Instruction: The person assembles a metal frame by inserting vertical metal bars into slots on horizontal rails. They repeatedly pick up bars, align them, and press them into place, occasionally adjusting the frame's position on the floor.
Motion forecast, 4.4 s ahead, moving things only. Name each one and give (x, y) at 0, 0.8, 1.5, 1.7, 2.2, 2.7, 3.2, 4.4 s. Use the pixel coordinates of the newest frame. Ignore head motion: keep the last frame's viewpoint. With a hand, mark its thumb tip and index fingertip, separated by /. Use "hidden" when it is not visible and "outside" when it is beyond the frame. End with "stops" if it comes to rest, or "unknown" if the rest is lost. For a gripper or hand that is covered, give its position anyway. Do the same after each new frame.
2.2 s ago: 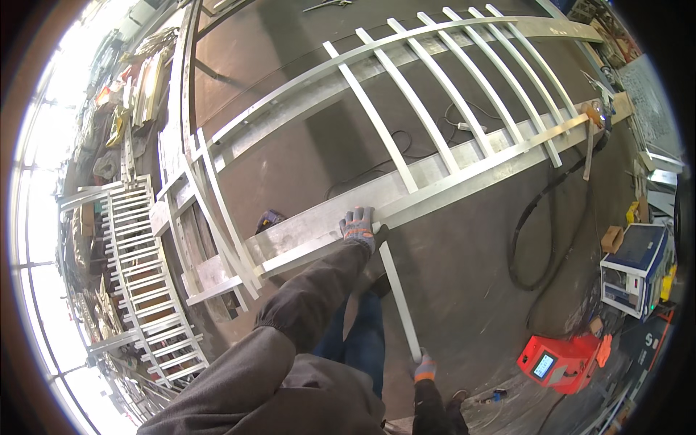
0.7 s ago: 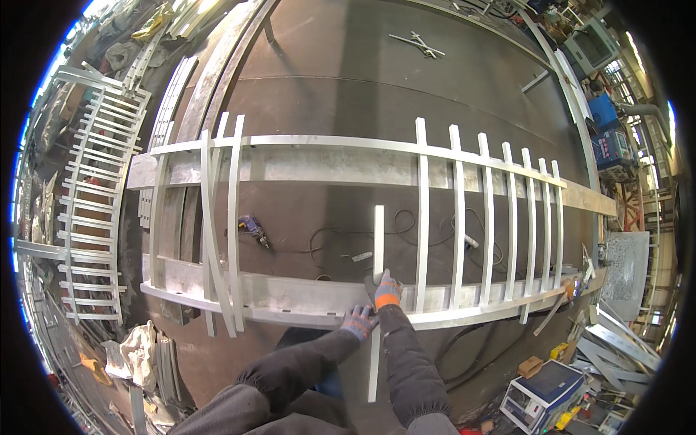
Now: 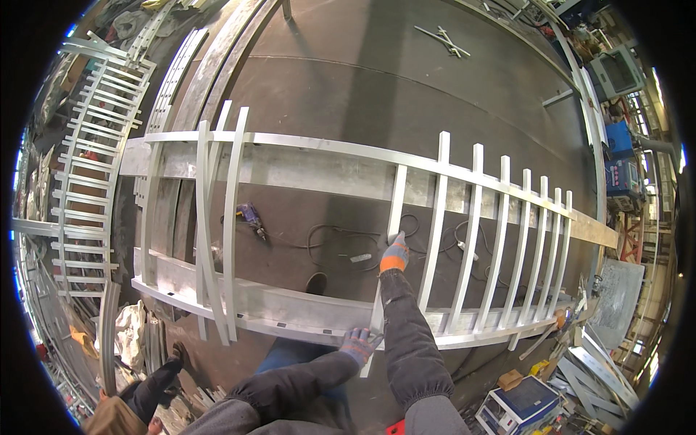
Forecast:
square aluminum bar: (386, 266) (386, 263) (391, 239) stops
square aluminum bar: (229, 223) (229, 223) (229, 223) (229, 223) (229, 223) (246, 232) (298, 286) (300, 376)
square aluminum bar: (203, 236) (203, 236) (203, 236) (203, 236) (203, 236) (236, 236) (208, 210) (209, 225)
left hand: (365, 350)/(380, 336) (363, 349)/(381, 335) (368, 360)/(380, 331) (362, 347)/(377, 327) (292, 301)/(277, 281) (255, 289)/(237, 264) (227, 284)/(219, 265) (320, 347)/(312, 332)
right hand: (390, 232)/(396, 234) (395, 232)/(400, 230) (427, 297)/(430, 291) (405, 366)/(405, 363) (352, 378)/(348, 370) (261, 297)/(272, 287) (295, 361)/(311, 359) (279, 416)/(285, 414)

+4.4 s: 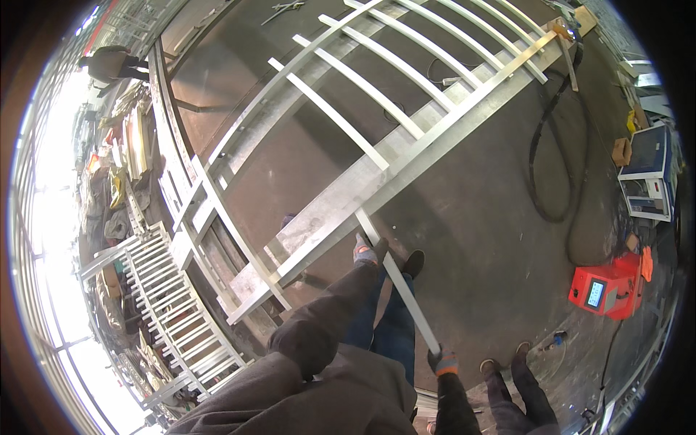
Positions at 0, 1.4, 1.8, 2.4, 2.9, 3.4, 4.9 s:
square aluminum bar: (399, 283) (355, 201) (350, 188) (341, 171) (333, 156) (332, 154) (335, 162)
left hand: (384, 236)/(372, 232) (372, 206)/(356, 187) (370, 213)/(363, 192) (375, 226)/(372, 204) (370, 225)/(373, 201) (377, 225)/(374, 200) (367, 231)/(361, 198)
right hand: (429, 352)/(436, 345) (416, 267)/(416, 259) (395, 237)/(402, 225) (345, 166)/(345, 158) (321, 153)/(333, 140) (286, 115)/(294, 103) (404, 239)/(404, 244)

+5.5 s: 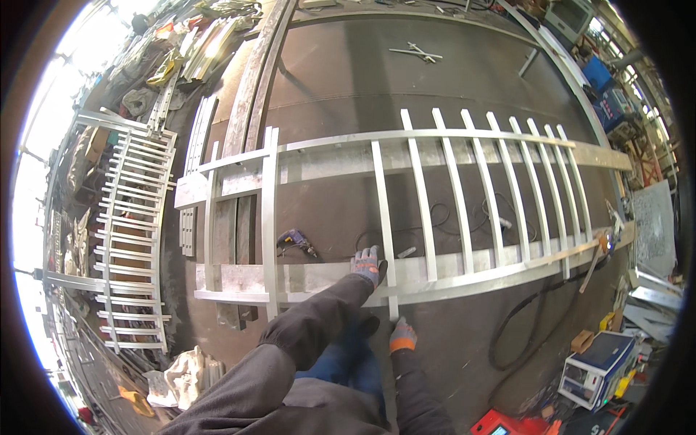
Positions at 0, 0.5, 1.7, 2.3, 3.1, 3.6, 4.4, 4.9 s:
square aluminum bar: (386, 228) (386, 217) (388, 197) stops
square aluminum bar: (269, 223) (269, 223) (325, 243) (346, 375) (346, 362) (351, 335) (351, 279) (353, 260)
left hand: (383, 269)/(378, 247) (390, 245)/(380, 233) (347, 302)/(336, 296) (362, 325)/(357, 324) (351, 304)/(344, 297) (356, 296)/(355, 275) (362, 308)/(362, 285) (361, 314)/(361, 296)
right hand: (398, 327)/(402, 322) (399, 326)/(404, 314) (348, 332)/(354, 319) outside (341, 432)/(349, 428) (355, 411)/(366, 408) (367, 299)/(379, 289) (355, 238)/(362, 234)

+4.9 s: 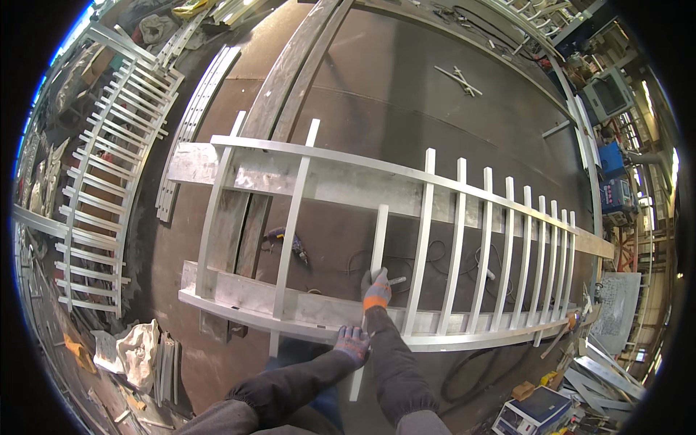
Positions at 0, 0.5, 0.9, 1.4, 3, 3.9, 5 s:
square aluminum bar: (370, 299) (376, 273) (378, 271) (375, 270) (383, 243) stops
left hand: (365, 353)/(368, 335) (362, 353)/(372, 334) (364, 353)/(371, 337) (360, 356)/(371, 335) (368, 335)/(374, 319) (259, 422)/(258, 424) (259, 430)/(252, 428)
right hand: (373, 274)/(381, 271) (380, 237)/(387, 240) (380, 240)/(387, 241) (380, 238)/(386, 237) (389, 352)/(386, 351) (292, 389)/(304, 377) (257, 412)/(265, 405)

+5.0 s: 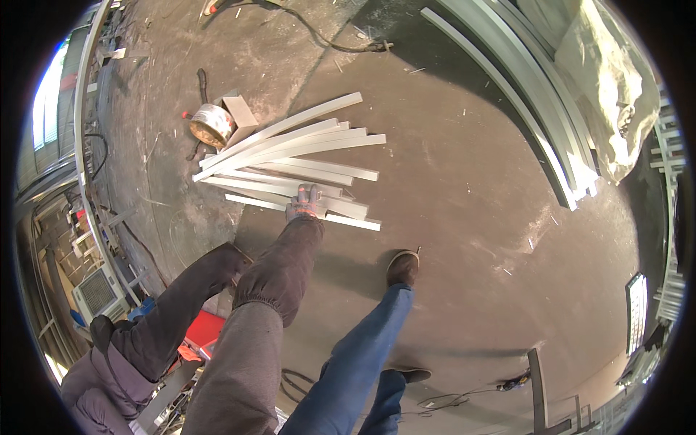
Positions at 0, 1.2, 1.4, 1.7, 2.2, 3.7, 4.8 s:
square aluminum bar: (285, 192) hidden hidden hidden hidden outside outside
square aluminum bar: (285, 185) hidden hidden hidden hidden outside outside
left hand: (308, 211)/(311, 187) outside outside outside outside outside outside
right hand: (415, 417)/(417, 413) outside outside outside outside outside outside

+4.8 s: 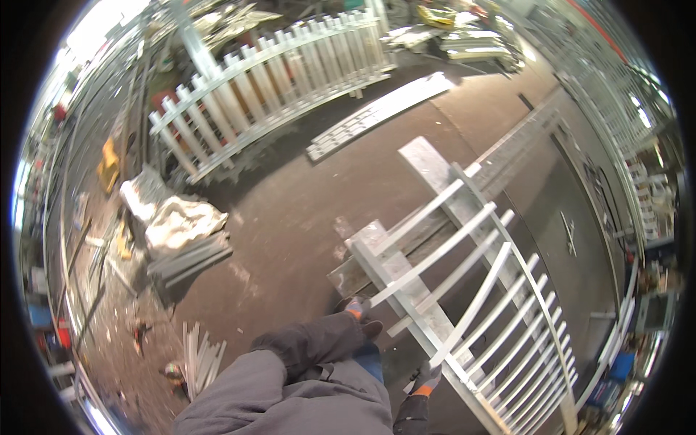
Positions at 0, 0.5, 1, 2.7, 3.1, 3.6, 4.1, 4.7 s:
square aluminum bar: (474, 304) (416, 338) (375, 375) (410, 328) (402, 331) (443, 306) (444, 316) (455, 307)
left hand: (370, 302)/(368, 307) (426, 332)/(417, 327) (402, 361)/(393, 359) (424, 341)/(433, 328) (425, 342)/(432, 333) (420, 346)/(429, 336) (415, 349)/(425, 344) (414, 349)/(428, 344)
right hand: (425, 362)/(433, 359) (367, 409)/(378, 402) (329, 405)/(332, 405) (365, 362)/(369, 363) (343, 378)/(343, 380) (382, 363)/(388, 362) (451, 309)/(456, 307) (463, 301)/(464, 300)

